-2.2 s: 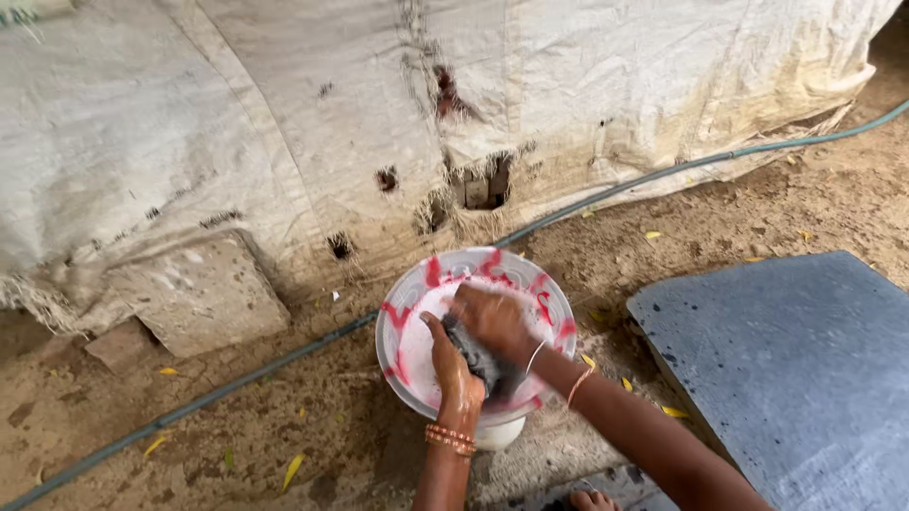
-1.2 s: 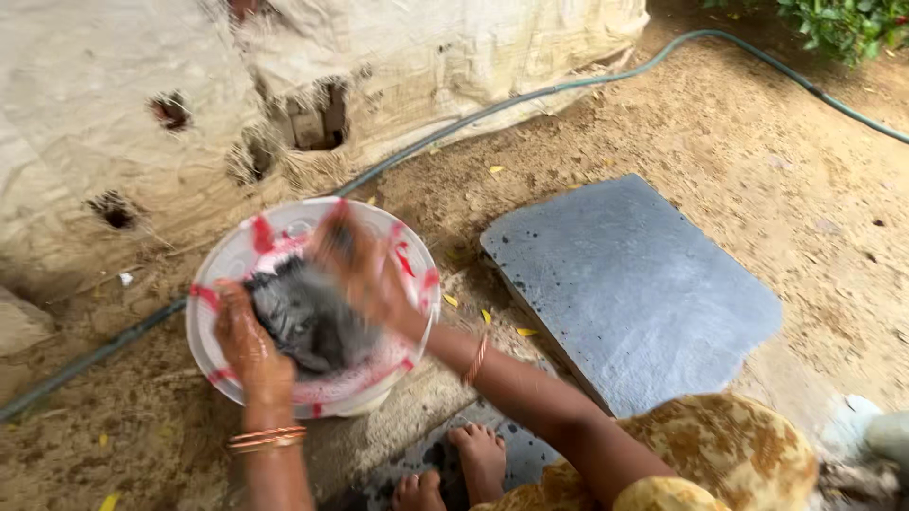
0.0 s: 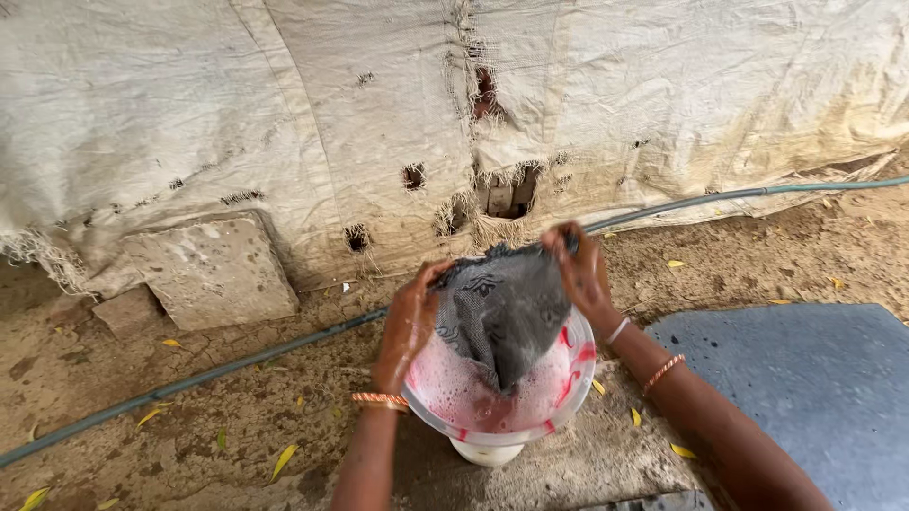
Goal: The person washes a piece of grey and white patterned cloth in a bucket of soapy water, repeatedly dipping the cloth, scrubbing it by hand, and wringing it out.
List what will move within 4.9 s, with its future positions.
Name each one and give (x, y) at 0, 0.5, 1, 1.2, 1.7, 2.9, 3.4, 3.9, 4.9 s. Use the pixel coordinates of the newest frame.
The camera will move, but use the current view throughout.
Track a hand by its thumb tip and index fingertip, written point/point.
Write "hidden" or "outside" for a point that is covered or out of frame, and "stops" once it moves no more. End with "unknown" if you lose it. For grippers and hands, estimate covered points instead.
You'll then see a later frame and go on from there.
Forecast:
grey patterned cloth: (503, 309) (481, 350) (503, 321) (489, 304) (512, 350) (512, 343) (519, 337) (524, 337) (508, 313)
left hand: (449, 293)/(451, 271) (485, 329)/(491, 317) (458, 294)/(449, 299) (440, 259)/(435, 257) (450, 369)/(452, 371) (445, 364)/(439, 369) (453, 358)/(461, 357) (479, 366)/(488, 352) (423, 276)/(432, 267)
right hand: (545, 241)/(546, 239) (506, 372)/(487, 340) (538, 281)/(544, 253) (556, 266)/(569, 239) (580, 325)/(578, 310) (608, 306)/(602, 299) (612, 303)/(606, 298) (612, 299)/(605, 293) (598, 268)/(587, 258)

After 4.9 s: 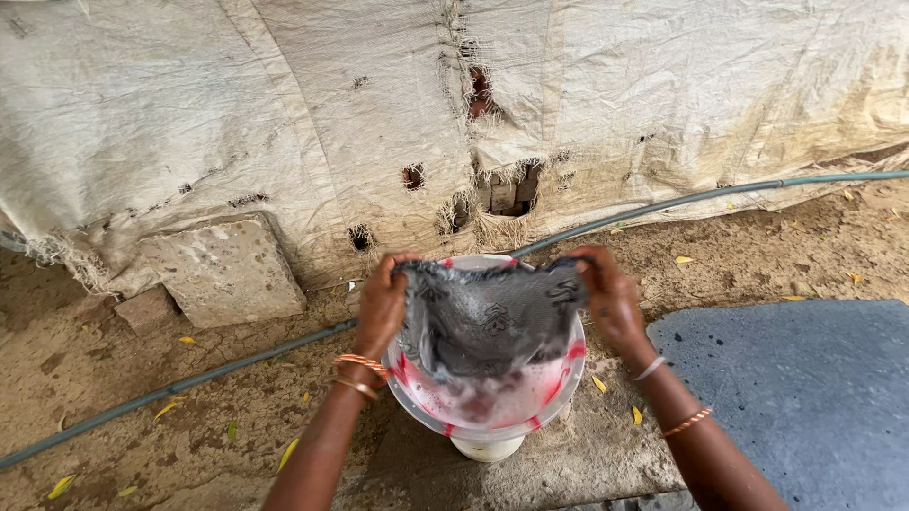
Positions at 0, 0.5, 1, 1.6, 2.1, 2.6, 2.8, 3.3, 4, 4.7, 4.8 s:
grey patterned cloth: (489, 315) (484, 369) (462, 329) (486, 361) (484, 370) (478, 328) (468, 296) (478, 344) (481, 342) (480, 353) (477, 366)
left hand: (405, 279)/(415, 269) (475, 356)/(473, 325) (430, 288)/(437, 274) (459, 328)/(459, 318) (462, 333)/(465, 314) (410, 295)/(422, 280) (386, 246)/(386, 238) (428, 316)/(436, 303) (425, 336)/(437, 315) (441, 332)/(452, 314) (450, 357)/(468, 339)
right hand: (579, 269)/(568, 260) (496, 380)/(483, 348) (502, 314)/(497, 297) (511, 342)/(502, 330) (512, 361)/(496, 338) (541, 286)/(529, 267) (554, 220)/(542, 216) (529, 300)/(521, 291) (529, 323)/(506, 310) (514, 320)/(505, 314) (505, 363)/(491, 341)

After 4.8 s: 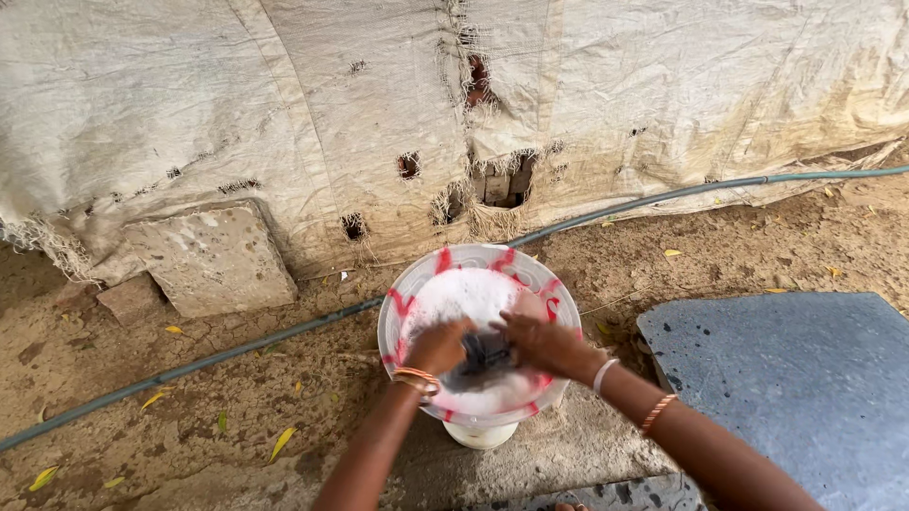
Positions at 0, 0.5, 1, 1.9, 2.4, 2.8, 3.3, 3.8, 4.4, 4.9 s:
grey patterned cloth: (481, 355) (476, 342) (456, 334) (464, 342) (458, 346) (481, 321) (466, 333) (456, 350) (488, 312) (475, 354)
left hand: (453, 346)/(471, 328) (452, 331)/(444, 313) (408, 297)/(436, 299) (399, 297)/(430, 295) (434, 288)/(440, 297) (441, 321)/(427, 299) (411, 311)/(439, 315) (414, 306)/(437, 315) (388, 273)/(384, 260) (459, 343)/(451, 303)
right hand: (511, 351)/(495, 330) (516, 359)/(493, 321) (454, 321)/(452, 294) (430, 331)/(442, 308) (451, 340)/(464, 313) (518, 278)/(512, 261) (428, 303)/(449, 299) (419, 346)/(439, 327) (469, 278)/(474, 261) (479, 356)/(475, 335)

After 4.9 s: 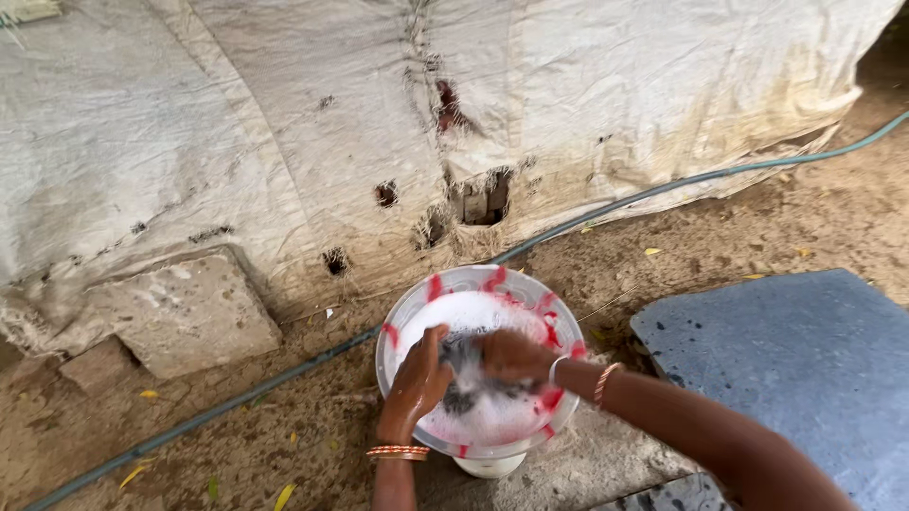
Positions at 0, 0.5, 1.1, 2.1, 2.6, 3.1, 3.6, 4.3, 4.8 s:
grey patterned cloth: (472, 369) (492, 304) (464, 351) (460, 364) (479, 341) (452, 382) (470, 339) (482, 341) (469, 381)
left hand: (455, 360)/(442, 320) (416, 308)/(435, 308) (413, 328)/(430, 319) (416, 337)/(436, 326) (430, 311)/(433, 309) (409, 370)/(433, 339) (439, 370)/(436, 328) (431, 359)/(424, 337) (464, 361)/(436, 320)
right hand: (476, 370)/(469, 349) (505, 241)/(508, 188) (449, 318)/(460, 282) (422, 310)/(430, 303) (450, 256)/(464, 247) (467, 400)/(464, 379) (474, 302)/(451, 289) (484, 281)/(470, 270) (467, 337)/(457, 326)

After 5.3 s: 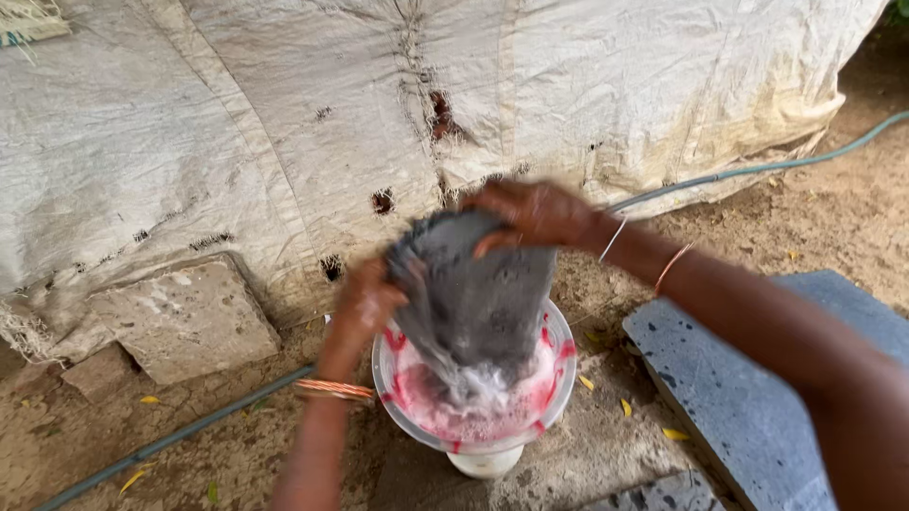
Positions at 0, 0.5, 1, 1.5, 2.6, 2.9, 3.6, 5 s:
grey patterned cloth: (474, 291) (463, 335) (463, 366) (477, 343) (504, 378) (500, 355) (488, 325) (494, 318)
left hand: (411, 277)/(412, 254) (398, 326)/(391, 296) (471, 385)/(465, 362) (451, 317)/(437, 310) (471, 385)/(470, 381) (448, 340)/(449, 330) (428, 318)/(453, 290) (436, 318)/(454, 279)
right hand: (479, 262)/(458, 206) (515, 289)/(500, 279) (518, 398)/(484, 362) (537, 285)/(513, 276) (533, 384)/(521, 361) (556, 298)/(530, 293) (542, 276)/(520, 262) (546, 248)/(524, 245)

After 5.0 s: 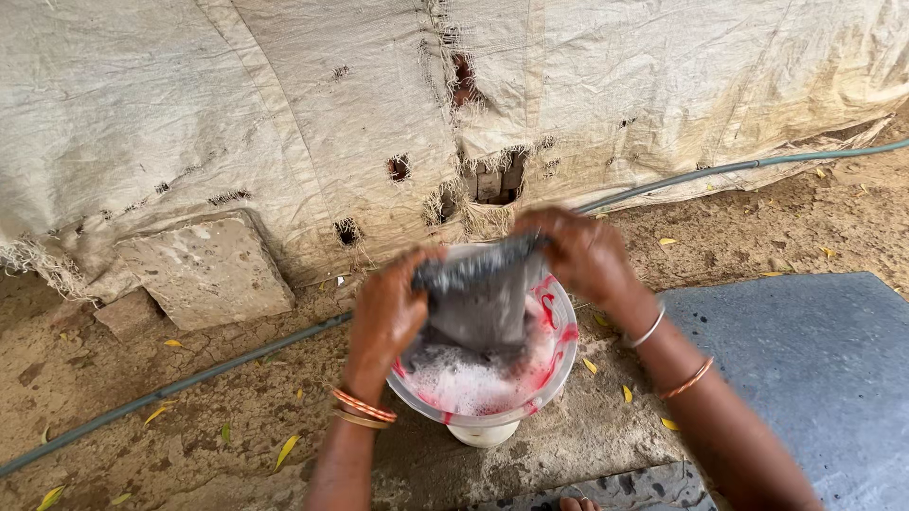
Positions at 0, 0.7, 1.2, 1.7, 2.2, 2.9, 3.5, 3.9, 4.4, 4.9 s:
grey patterned cloth: (476, 301) (479, 366) (464, 352) (483, 347) (467, 351) (455, 345) (451, 352) (437, 348) (445, 341) (474, 339)
left hand: (419, 296)/(440, 257) (493, 348)/(488, 311) (453, 309)/(458, 300) (450, 339)/(440, 306) (415, 312)/(411, 296) (410, 328)/(420, 313) (378, 318)/(408, 290) (365, 319)/(391, 290) (386, 320)/(412, 300) (387, 303)/(389, 294)
right hand: (536, 233)/(513, 228) (495, 341)/(494, 313) (503, 349)/(492, 318) (526, 309)/(527, 303) (522, 341)/(523, 320) (422, 278)/(439, 253) (409, 353)/(402, 310) (409, 368)/(402, 329) (427, 379)/(422, 335) (546, 302)/(546, 281)

